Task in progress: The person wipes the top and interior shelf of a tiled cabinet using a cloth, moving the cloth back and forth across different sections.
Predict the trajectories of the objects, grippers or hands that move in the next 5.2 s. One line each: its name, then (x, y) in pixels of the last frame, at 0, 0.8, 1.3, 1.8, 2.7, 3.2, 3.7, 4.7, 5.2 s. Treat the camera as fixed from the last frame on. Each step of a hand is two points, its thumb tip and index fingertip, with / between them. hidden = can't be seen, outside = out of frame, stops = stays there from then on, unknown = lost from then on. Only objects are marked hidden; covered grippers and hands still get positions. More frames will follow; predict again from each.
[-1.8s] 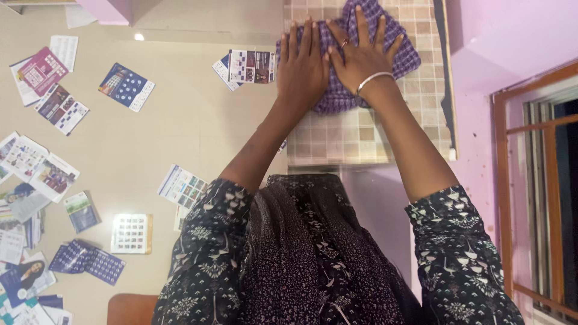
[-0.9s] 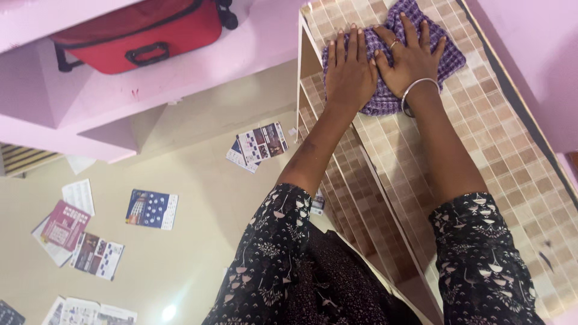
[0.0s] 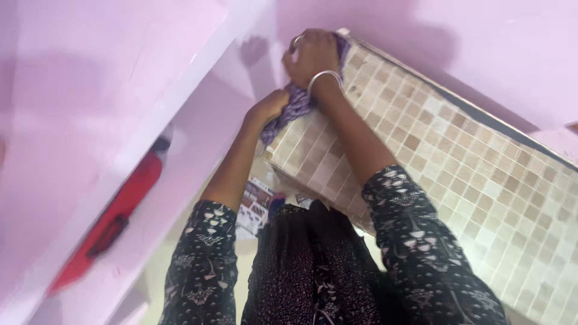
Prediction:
purple checkered cloth: (303, 88) (479, 209) (408, 125) (355, 107) (531, 240) (361, 176) (349, 131) (507, 266) (357, 184)
left hand: (287, 96)/(288, 98) (473, 212)/(490, 179) (416, 119)/(414, 87) (358, 102)/(352, 71) (535, 242)/(558, 212) (362, 182)/(365, 145) (350, 119)/(348, 89) (501, 286)/(520, 260) (355, 194)/(353, 157)
right hand: (287, 54)/(294, 54) (506, 226)/(539, 213) (423, 117)/(434, 90) (363, 97)/(368, 72) (546, 236)/(563, 218) (364, 176)/(373, 146) (352, 115)/(364, 103) (501, 279)/(527, 258) (353, 180)/(360, 148)

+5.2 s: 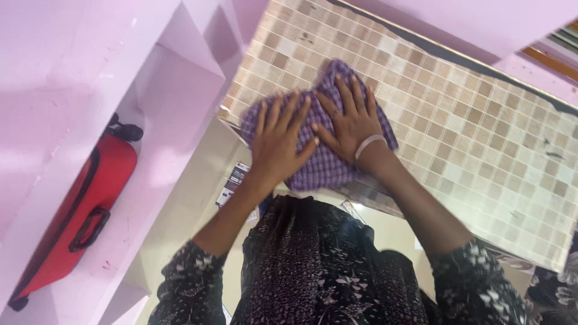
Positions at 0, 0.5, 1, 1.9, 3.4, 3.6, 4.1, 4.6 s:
purple checkered cloth: (318, 131) (305, 65) (400, 80) (497, 193) (309, 101) (376, 130) (506, 178) (333, 98)
left hand: (316, 141)/(307, 100) (307, 61)/(299, 18) (409, 80)/(417, 38) (507, 204)/(533, 170) (311, 107)/(304, 72) (377, 139)/(377, 103) (514, 188)/(536, 156) (339, 107)/(338, 65)
right hand: (314, 127)/(320, 93) (305, 43)/(312, 13) (414, 67)/(426, 39) (518, 195)/(543, 172) (312, 97)/(315, 69) (382, 127)/(392, 98) (527, 180)/(549, 161) (343, 90)/(351, 60)

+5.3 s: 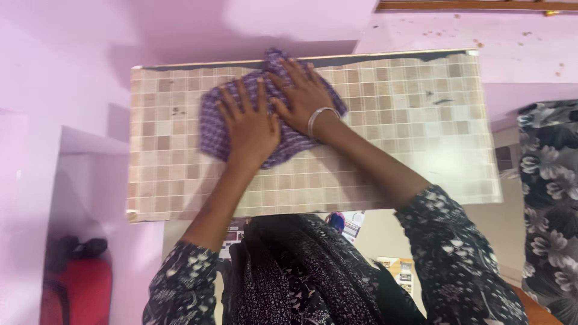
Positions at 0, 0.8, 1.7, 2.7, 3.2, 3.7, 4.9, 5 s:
purple checkered cloth: (269, 110) (410, 146) (199, 182) (268, 111) (406, 84) (362, 188) (201, 119) (223, 113)
left hand: (277, 114)/(259, 80) (428, 149)/(431, 112) (205, 185)/(176, 158) (275, 110)/(257, 82) (418, 88)/(417, 58) (367, 196)/(358, 166) (205, 120)/(183, 94) (230, 109)/(210, 83)
right hand: (275, 102)/(271, 73) (435, 141)/(445, 112) (201, 174)/(192, 143) (271, 100)/(266, 72) (425, 75)/(431, 49) (366, 182)/(369, 151) (200, 108)/(193, 80) (225, 99)/(220, 71)

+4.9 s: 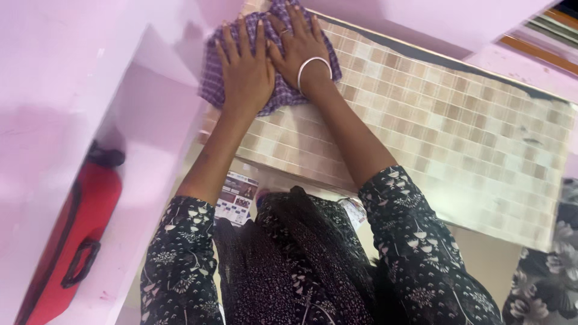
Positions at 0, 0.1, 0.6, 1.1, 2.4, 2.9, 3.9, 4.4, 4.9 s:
purple checkered cloth: (269, 60) (293, 62) (475, 86) (408, 178) (334, 174) (441, 191) (259, 87) (336, 64) (485, 114)
left hand: (273, 62)/(262, 27) (301, 61)/(294, 25) (484, 89)/(495, 57) (417, 186)/(422, 151) (330, 200)/(333, 167) (436, 211)/(465, 190) (272, 99)/(240, 51) (346, 80)/(336, 28) (508, 137)/(519, 93)
right hand: (274, 48)/(276, 16) (302, 48)/(306, 18) (493, 78)/(508, 53) (422, 173)/(435, 144) (332, 208)/(342, 154) (437, 222)/(467, 180) (251, 90)/(254, 42) (337, 61)/(353, 23) (507, 118)/(535, 90)

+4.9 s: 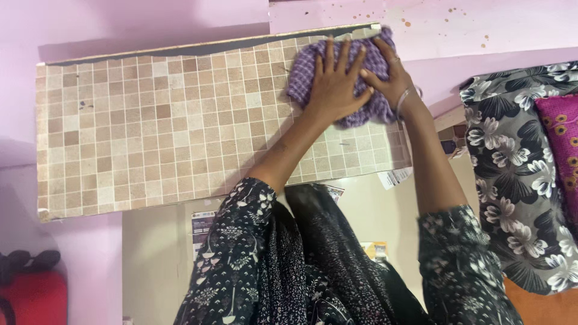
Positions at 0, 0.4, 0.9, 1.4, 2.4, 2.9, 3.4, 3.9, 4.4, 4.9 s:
purple checkered cloth: (345, 78) (354, 158) (180, 135) (126, 123) (326, 137) (263, 163) (147, 109) (145, 101) (308, 58) (369, 105)
left hand: (373, 91)/(363, 47) (364, 188)/(363, 139) (193, 146)/(165, 110) (110, 134)/(62, 108) (342, 155)/(333, 115) (276, 184)/(255, 143) (158, 116)/(124, 85) (155, 108)/(127, 73) (313, 70)/(307, 28) (391, 125)/(396, 81)
right hand: (360, 75)/(376, 39) (362, 162)/(383, 129) (177, 134)/(178, 97) (94, 123)/(107, 89) (331, 136)/(346, 104) (263, 163)/(271, 125) (142, 106)/(142, 70) (146, 94)/(144, 58) (315, 52)/(323, 16) (392, 103)/(411, 66)

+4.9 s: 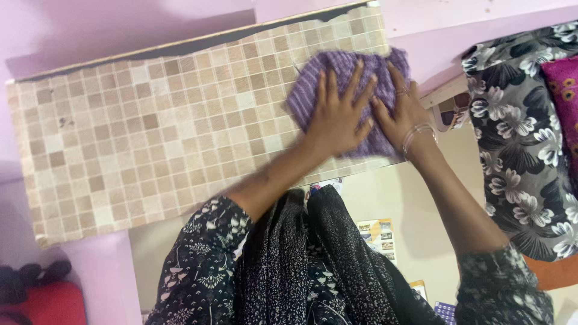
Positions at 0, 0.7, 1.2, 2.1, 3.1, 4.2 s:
purple checkered cloth: (350, 103) (180, 178) (110, 177) (314, 153) (281, 111) (149, 203)
left hand: (374, 122)/(376, 77) (201, 201)/(164, 167) (110, 207)/(57, 187) (338, 194)/(324, 149) (324, 119)/(306, 83) (165, 202)/(122, 198)
right hand: (373, 100)/(389, 60) (187, 179)/(181, 139) (87, 187)/(75, 151) (324, 171)/(324, 126) (317, 92)/(310, 65) (138, 203)/(108, 199)

